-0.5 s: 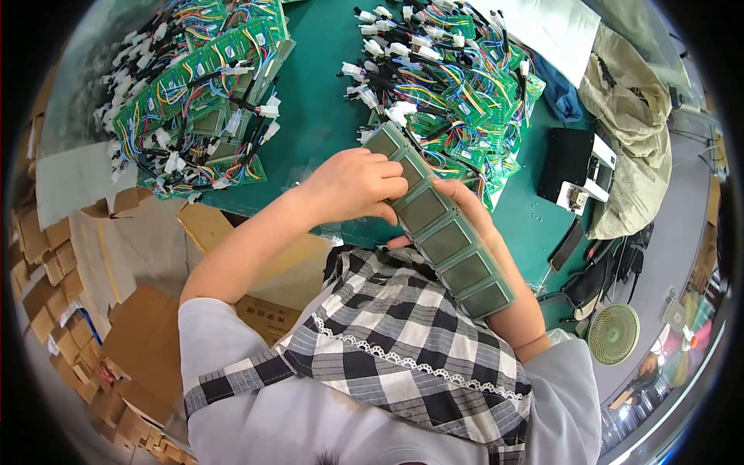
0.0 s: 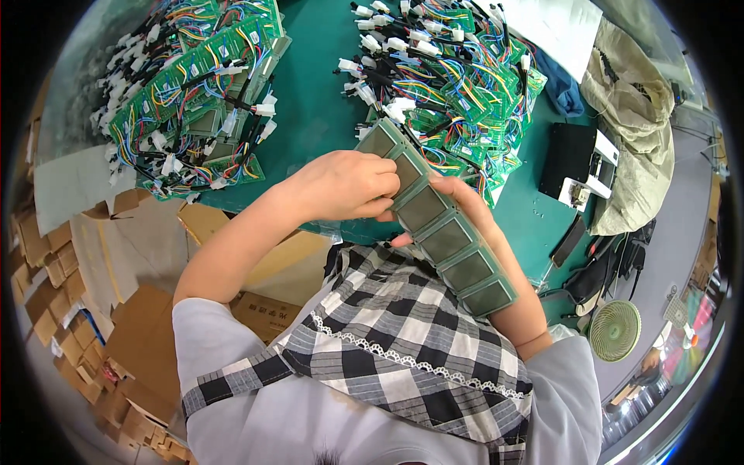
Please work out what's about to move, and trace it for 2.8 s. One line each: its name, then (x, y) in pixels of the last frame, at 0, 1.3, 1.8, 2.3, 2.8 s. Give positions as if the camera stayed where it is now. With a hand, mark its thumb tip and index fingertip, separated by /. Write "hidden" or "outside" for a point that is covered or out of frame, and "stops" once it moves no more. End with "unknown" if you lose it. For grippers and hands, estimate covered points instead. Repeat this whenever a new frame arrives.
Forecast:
long green circuit board with six LCD panels: (436, 222) (439, 226) (445, 211) (435, 208) (436, 200)
left hand: (386, 203)/(377, 192) (392, 210)/(379, 192) (334, 198)/(334, 190) (408, 223)/(401, 204) (342, 208)/(340, 200)
right hand: (436, 176)/(395, 167) (439, 183)/(399, 168) (457, 162)/(415, 152) (433, 161)/(399, 164) (442, 150)/(403, 148)

